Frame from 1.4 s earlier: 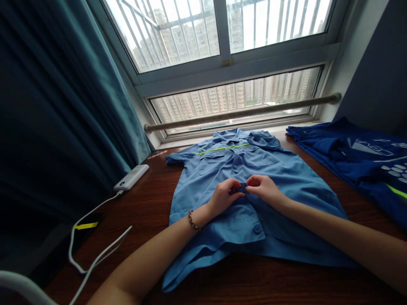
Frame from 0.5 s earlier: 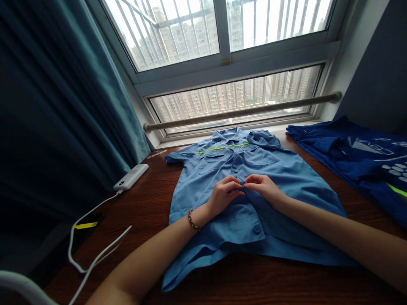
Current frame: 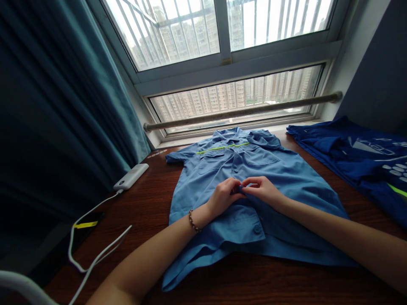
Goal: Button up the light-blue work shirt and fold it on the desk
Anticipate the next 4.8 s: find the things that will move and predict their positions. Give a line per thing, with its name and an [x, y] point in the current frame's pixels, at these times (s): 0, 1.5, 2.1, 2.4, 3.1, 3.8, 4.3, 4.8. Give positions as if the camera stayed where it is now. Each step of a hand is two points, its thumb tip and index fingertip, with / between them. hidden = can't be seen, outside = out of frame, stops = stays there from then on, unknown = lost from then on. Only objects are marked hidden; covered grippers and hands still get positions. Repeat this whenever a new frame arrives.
left hand: [245, 197]/[241, 188] [238, 189]/[236, 190] [237, 189]/[239, 189] [239, 192]/[237, 194] [238, 193]/[241, 191] stops
right hand: [242, 190]/[240, 188] [248, 191]/[247, 193] [248, 192]/[248, 196] [248, 194]/[248, 199] [244, 184]/[246, 187] [244, 185]/[248, 188] [245, 185]/[249, 191] [244, 184]/[252, 192]

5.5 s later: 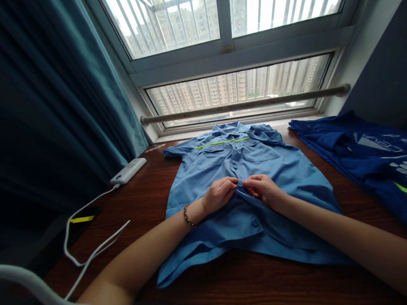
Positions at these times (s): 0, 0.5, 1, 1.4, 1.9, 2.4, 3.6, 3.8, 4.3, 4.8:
light-blue work shirt: [240, 180] [244, 176] [243, 179] [242, 179] [241, 181] [242, 181] [243, 168] stops
left hand: [234, 190]/[237, 190] [239, 198]/[248, 196] [252, 233]/[254, 218] [250, 223]/[250, 214] [251, 224]/[250, 215] [252, 221]/[251, 213] [252, 189]/[250, 181] [251, 188]/[249, 182] [252, 187]/[247, 185] [250, 185]/[248, 182]
right hand: [243, 183]/[250, 189] [243, 182]/[247, 186] [250, 192]/[248, 191] [259, 219]/[259, 215] [272, 195]/[266, 194] [263, 198]/[264, 198] [250, 184]/[252, 180] [251, 184]/[252, 180] [253, 179]/[251, 180] [254, 178]/[251, 179]

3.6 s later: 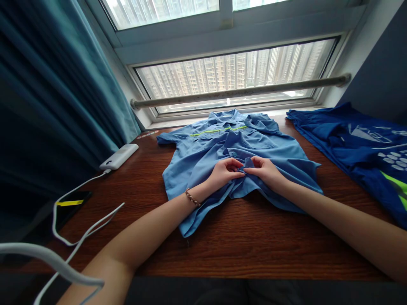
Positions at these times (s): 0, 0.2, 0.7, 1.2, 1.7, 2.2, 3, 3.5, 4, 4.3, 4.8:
left hand: [245, 175]/[244, 167] [245, 174]/[243, 168] [245, 173]/[241, 171] [244, 171]/[242, 168] [244, 172]/[242, 169] [244, 172]/[242, 170] [240, 175]/[244, 172] [238, 174]/[239, 177] [239, 172]/[239, 173] stops
right hand: [244, 170]/[246, 167] [245, 169]/[245, 167] [247, 165]/[244, 166] [248, 164]/[245, 165] [248, 162]/[246, 167] [246, 167]/[245, 166] [241, 175]/[245, 172] [241, 175]/[244, 169] [244, 172]/[243, 169] [245, 171]/[246, 170] [247, 171]/[246, 173]

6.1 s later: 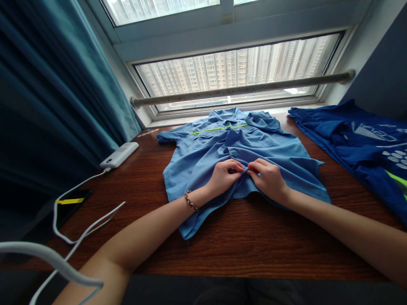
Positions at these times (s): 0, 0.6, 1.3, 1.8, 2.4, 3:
left hand: [243, 173]/[245, 173] [244, 167]/[242, 169] [243, 170]/[242, 171] [242, 170]/[239, 171] stops
right hand: [249, 170]/[247, 171] [248, 178]/[245, 178] [247, 179]/[247, 182] [247, 179]/[247, 182] [246, 179]/[248, 182] [246, 178]/[250, 183]

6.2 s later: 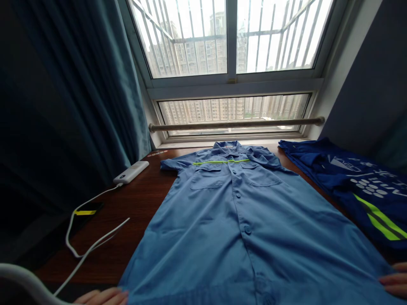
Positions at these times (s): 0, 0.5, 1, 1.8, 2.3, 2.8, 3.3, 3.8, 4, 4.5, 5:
light-blue work shirt: hidden [241, 208] [235, 195] stops

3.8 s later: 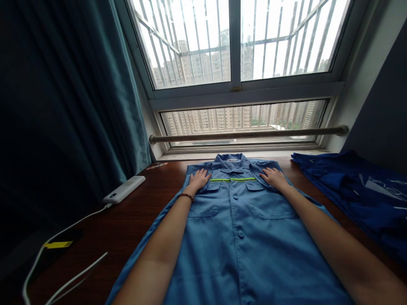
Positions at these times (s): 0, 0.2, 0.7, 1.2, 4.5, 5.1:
left hand: [211, 175]/[207, 171] [211, 175]/[207, 171] [212, 175]/[209, 171] [233, 181]/[232, 175] unknown
right hand: [260, 174]/[262, 170] [260, 175]/[262, 172] [247, 178]/[247, 172] [248, 175]/[247, 174] [275, 158]/[273, 158] [273, 156]/[273, 153]

